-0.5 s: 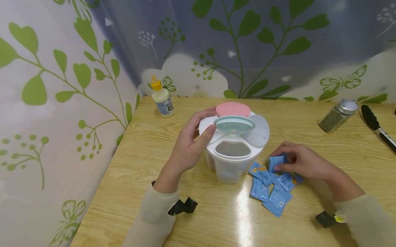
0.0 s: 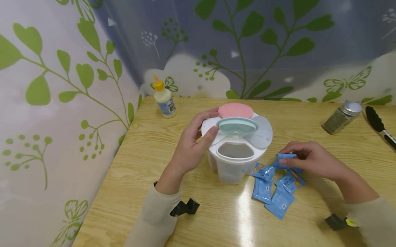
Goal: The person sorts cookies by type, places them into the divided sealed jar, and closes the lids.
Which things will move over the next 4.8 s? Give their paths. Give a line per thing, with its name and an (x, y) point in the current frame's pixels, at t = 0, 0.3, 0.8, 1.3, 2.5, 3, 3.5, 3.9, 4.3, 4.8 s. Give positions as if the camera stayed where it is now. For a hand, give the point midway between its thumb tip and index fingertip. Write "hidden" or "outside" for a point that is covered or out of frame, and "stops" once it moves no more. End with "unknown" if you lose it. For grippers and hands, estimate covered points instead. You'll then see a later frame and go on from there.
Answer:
blue cookie packet: (285, 161) (286, 160) (290, 155) (273, 146) hidden hidden hidden hidden hidden hidden
right hand: (277, 158) (280, 155) (285, 151) (277, 141) (257, 147) (276, 150) (285, 152) stops

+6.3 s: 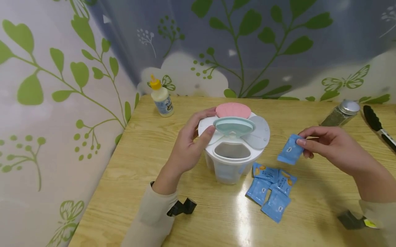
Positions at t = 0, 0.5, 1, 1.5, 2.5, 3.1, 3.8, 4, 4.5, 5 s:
blue cookie packet: (291, 149) (290, 144) (271, 142) (237, 144) hidden hidden hidden hidden hidden hidden
right hand: (294, 142) (297, 137) (283, 133) (254, 142) (268, 146) (270, 167) (258, 185) (256, 186) (251, 189) (255, 187)

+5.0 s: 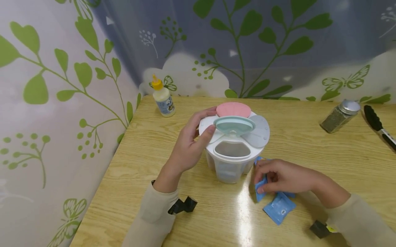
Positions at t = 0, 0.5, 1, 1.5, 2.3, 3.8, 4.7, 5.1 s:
blue cookie packet: (260, 189) (259, 186) (261, 184) (259, 165) (242, 135) hidden hidden hidden
right hand: (256, 186) (262, 179) (266, 175) (269, 155) (255, 133) (262, 182) (274, 206) (269, 210)

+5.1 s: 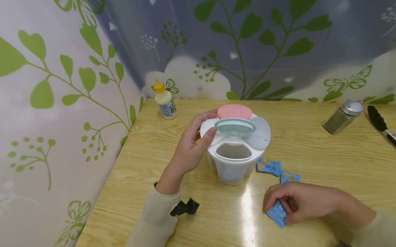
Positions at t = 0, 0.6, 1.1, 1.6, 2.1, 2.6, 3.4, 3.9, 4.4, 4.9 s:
blue cookie packet: (278, 213) (276, 215) (277, 212) (276, 203) (266, 176) (241, 144) hidden hidden hidden hidden
right hand: (272, 212) (269, 215) (271, 210) (275, 200) (270, 170) (255, 142) (252, 149) (271, 149) (282, 158) (287, 173)

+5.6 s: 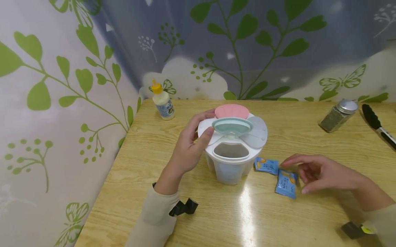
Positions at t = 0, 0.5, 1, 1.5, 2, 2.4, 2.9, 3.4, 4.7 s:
blue cookie packet: (286, 184) (286, 184) (288, 185) (289, 186) (293, 180) (296, 173) (294, 165) (281, 153) hidden
right hand: (288, 174) (285, 179) (284, 179) (288, 181) (289, 176) (292, 170) (289, 162) (280, 151) (247, 143)

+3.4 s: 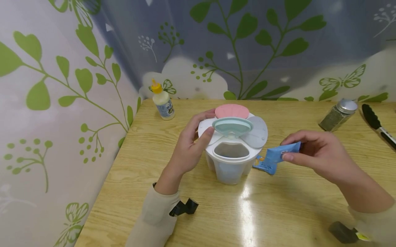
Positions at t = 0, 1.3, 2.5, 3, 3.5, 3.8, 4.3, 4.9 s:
blue cookie packet: (265, 165) (265, 165) (265, 165) (265, 165) (265, 165) (265, 164) (267, 165) (276, 159)
right hand: (280, 151) (247, 143) (274, 151) (267, 155) (263, 156) (261, 158) (262, 160) (273, 159)

